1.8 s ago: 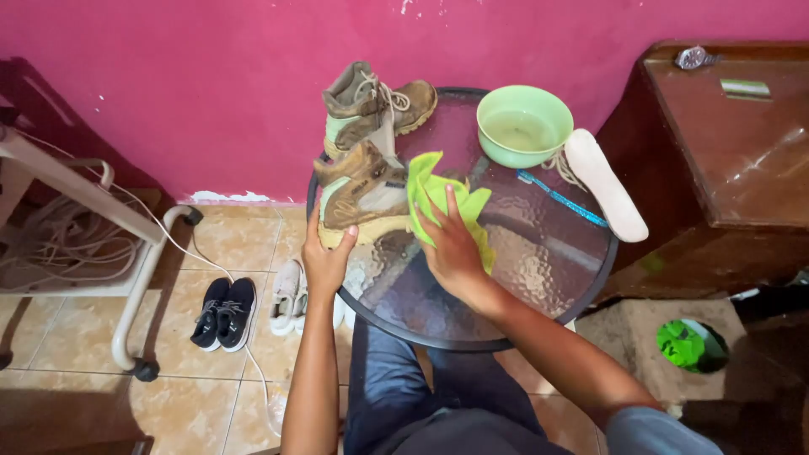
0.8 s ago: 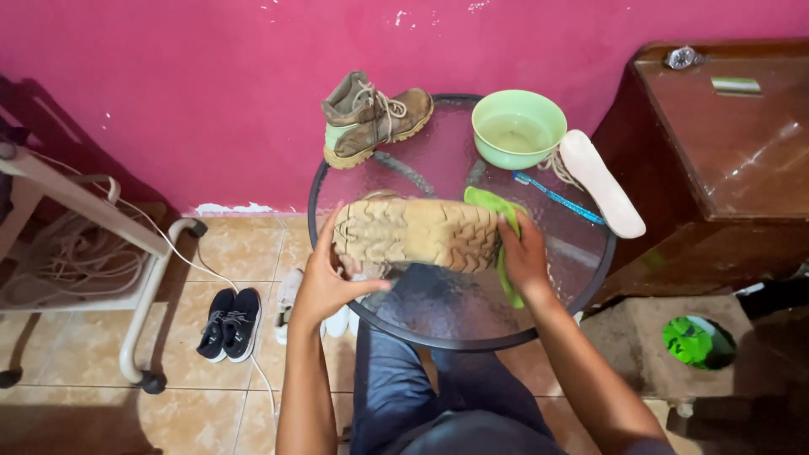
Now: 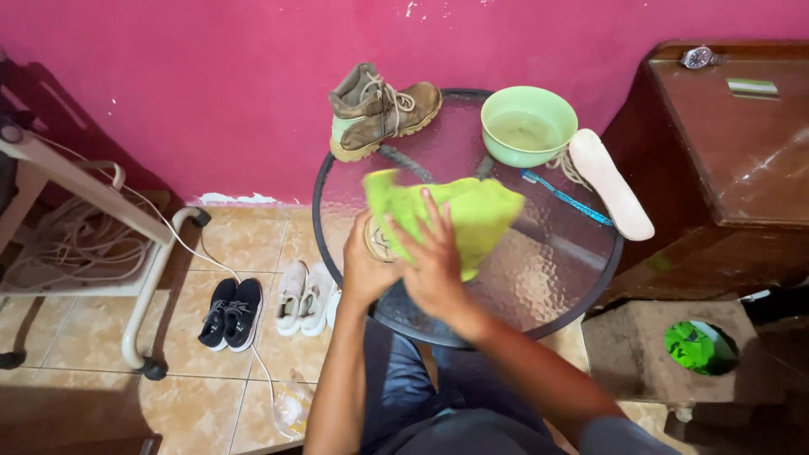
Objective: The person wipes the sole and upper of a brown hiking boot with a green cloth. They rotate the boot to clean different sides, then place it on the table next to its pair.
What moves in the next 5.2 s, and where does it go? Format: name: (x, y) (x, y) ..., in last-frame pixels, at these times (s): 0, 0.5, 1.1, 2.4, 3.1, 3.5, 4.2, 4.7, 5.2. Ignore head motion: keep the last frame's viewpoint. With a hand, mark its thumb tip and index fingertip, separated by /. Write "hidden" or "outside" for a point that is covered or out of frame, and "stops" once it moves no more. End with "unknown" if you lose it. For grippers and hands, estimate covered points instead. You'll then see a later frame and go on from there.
unlaced brown hiking boot: (383, 240) (394, 231) (377, 232) (394, 225) (395, 232) (403, 227) (395, 231) (406, 227) (400, 225)
green cloth: (449, 217) (424, 188) (446, 201) (446, 204) (454, 221) (460, 187) (450, 210) (535, 168) (458, 214)
left hand: (415, 261)/(383, 208) (399, 261)/(356, 214) (392, 257)/(349, 212) (388, 262)/(339, 217) (389, 268)/(344, 222) (391, 268)/(347, 222) (392, 269)/(347, 222) (390, 265)/(348, 217) (389, 262)/(343, 219)
right hand: (394, 257)/(384, 219) (432, 233)/(418, 208) (401, 239)/(402, 220) (416, 155)/(428, 182) (417, 207)/(431, 186) (474, 148)/(467, 172) (429, 160)/(437, 192) (580, 122)/(561, 136) (438, 169)/(441, 192)

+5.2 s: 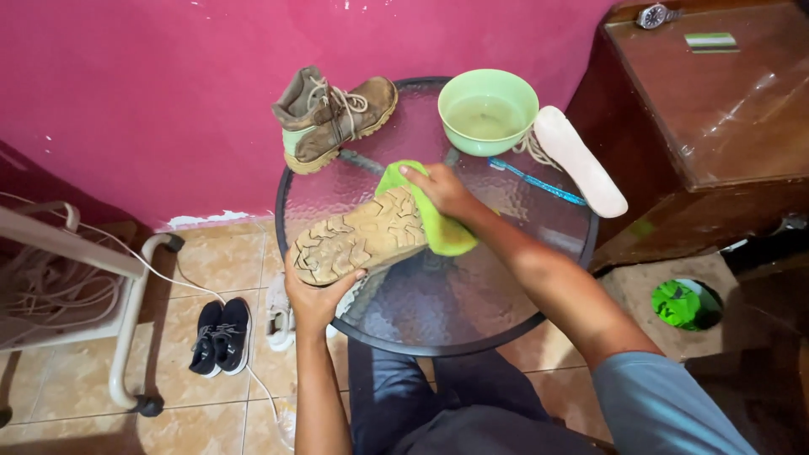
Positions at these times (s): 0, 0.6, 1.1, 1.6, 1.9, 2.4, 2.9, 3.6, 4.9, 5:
unlaced brown hiking boot: (369, 235) (371, 227) (364, 224) (361, 230) (363, 233) (362, 233) (358, 230) (370, 240) (354, 185) (366, 180)
green cloth: (430, 212) (455, 192) (461, 239) (447, 221) (474, 244) (445, 223) (452, 228) (471, 207) (414, 164) (418, 163)
left hand: (363, 276)/(308, 238) (366, 269)/(311, 227) (362, 261)/(305, 224) (358, 258)/(302, 226) (354, 253)/(304, 224) (356, 246)/(308, 223) (356, 242)/(312, 218) (364, 272)/(299, 231) (388, 203)/(341, 166) (392, 196)/(340, 163)
right hand: (402, 168)/(410, 191) (460, 179)/(454, 177) (477, 261)/(466, 237) (443, 242)/(438, 224) (483, 241)/(486, 247) (443, 233)/(442, 207) (455, 214)/(455, 206) (472, 204)/(485, 170) (400, 216)/(382, 176) (423, 207)/(404, 177)

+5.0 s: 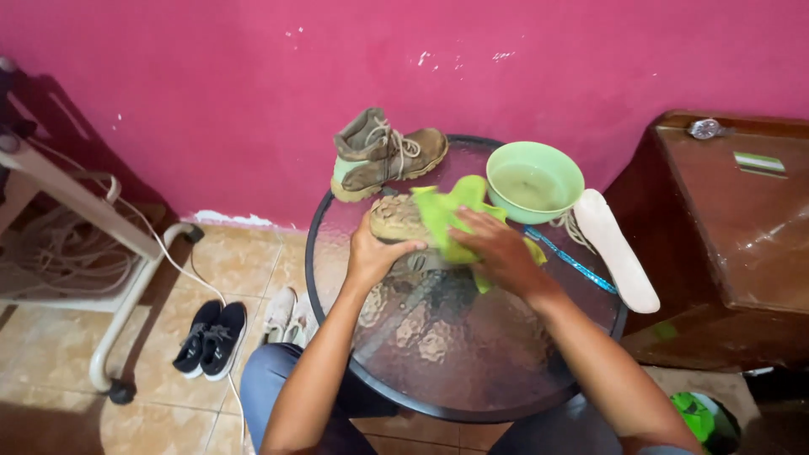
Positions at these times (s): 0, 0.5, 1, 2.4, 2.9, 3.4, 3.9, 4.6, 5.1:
unlaced brown hiking boot: (407, 224) (423, 210) (430, 220) (513, 227) (480, 238) (442, 232) (444, 239) (495, 247) (495, 247)
green cloth: (461, 219) (463, 212) (493, 229) (431, 248) (519, 229) (620, 220) (565, 229) (554, 258) (589, 239)
left hand: (429, 245)/(386, 201) (420, 198)/(406, 188) (408, 189)/(387, 192) (462, 276)/(433, 212) (474, 282)/(465, 230) (435, 287)/(447, 268) (424, 315)/(451, 300) (535, 338)/(528, 295) (586, 363)/(581, 291)
right hand: (457, 262)/(444, 229) (454, 253)/(456, 238) (511, 270)/(487, 252) (432, 285)/(440, 254) (550, 212)/(554, 205) (675, 199)/(656, 181) (589, 207)/(593, 184) (583, 223)/(574, 194) (613, 225)/(622, 203)

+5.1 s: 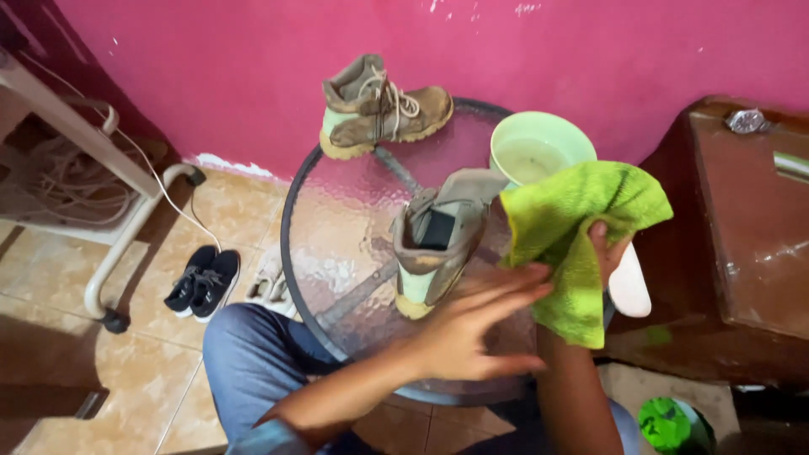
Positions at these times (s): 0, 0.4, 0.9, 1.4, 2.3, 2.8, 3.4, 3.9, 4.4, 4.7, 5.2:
unlaced brown hiking boot: (440, 238) (440, 244) (397, 196) (426, 204) (409, 218) (413, 188) (400, 171) (408, 213) (387, 232) (395, 215) (408, 229)
green cloth: (579, 230) (553, 239) (448, 243) (470, 236) (463, 242) (509, 221) (461, 237) (564, 227) (574, 225) (570, 222) (478, 287)
left hand: (541, 368)/(548, 288) (431, 270)/(408, 258) (416, 222)/(409, 225) (455, 241)/(450, 257) (455, 287)/(452, 266) (454, 222)/(442, 198) (436, 194)/(432, 203) (414, 235)/(426, 214) (447, 295)/(343, 248) (396, 286)/(335, 213) (356, 285)/(383, 222)
right hand: (607, 218)/(623, 193) (507, 211)/(545, 194) (436, 259)/(446, 266) (443, 251)/(461, 235) (458, 237)/(445, 219) (548, 205)/(555, 202) (557, 204)/(557, 181) (583, 172)/(609, 164) (583, 211)/(590, 203) (603, 226)/(572, 191) (449, 295)/(453, 281)

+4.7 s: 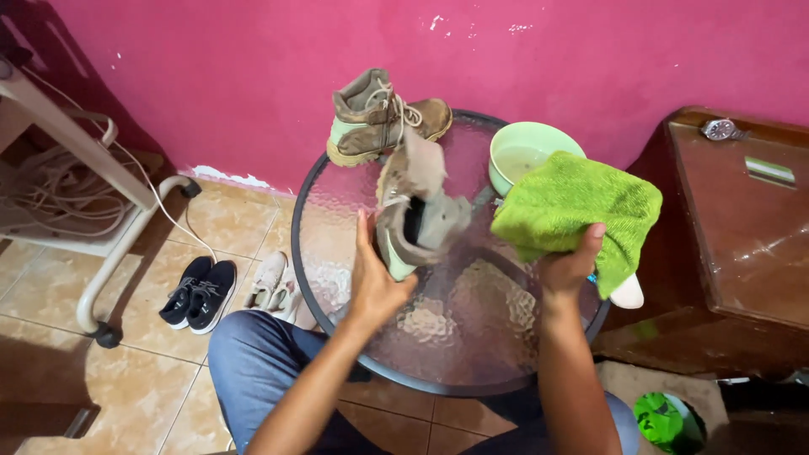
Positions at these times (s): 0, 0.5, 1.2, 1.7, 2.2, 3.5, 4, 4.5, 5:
unlaced brown hiking boot: (415, 209) (426, 222) (414, 210) (420, 202) (417, 207) (439, 202) stops
green cloth: (579, 212) (489, 279) (446, 281) (432, 279) (448, 269) (441, 279) (446, 284) (429, 291) (463, 281)
left hand: (413, 277)/(357, 207) (375, 278)/(403, 215) (393, 252)/(389, 210) (412, 240)/(400, 212) (399, 232)/(387, 193) (414, 233)/(411, 190) (419, 238)/(412, 197) (420, 229)/(412, 194) (419, 226)/(414, 190)
right hand: (611, 213)/(579, 185) (462, 287)/(466, 273) (418, 287)/(410, 271) (391, 254)/(394, 274) (438, 266)/(440, 248) (419, 298)/(428, 286) (421, 293)/(417, 279) (380, 294)/(411, 293) (440, 281)/(448, 269)

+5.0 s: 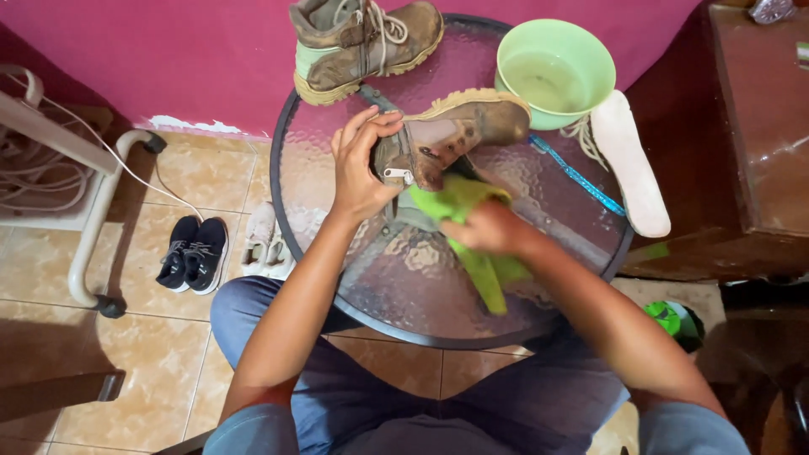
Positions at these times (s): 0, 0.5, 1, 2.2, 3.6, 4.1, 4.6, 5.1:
unlaced brown hiking boot: (440, 142) (439, 143) (440, 142) (437, 140) (462, 139) (429, 136) (425, 131) (413, 122)
green cloth: (468, 227) (449, 240) (404, 254) (443, 253) (496, 246) (452, 234) (455, 218) (485, 227)
left hand: (413, 174)/(403, 131) (413, 174)/(404, 130) (410, 177)/(401, 132) (410, 175)/(401, 132) (445, 190)/(419, 143) (418, 180)/(388, 142) (428, 183)/(389, 143) (412, 163)/(373, 127)
right hand: (442, 231)/(450, 216) (391, 260)/(405, 224) (367, 265)/(388, 233) (406, 234)/(434, 227) (437, 224)/(452, 222) (400, 183)/(393, 184) (403, 170)/(406, 173) (398, 195)/(404, 199)

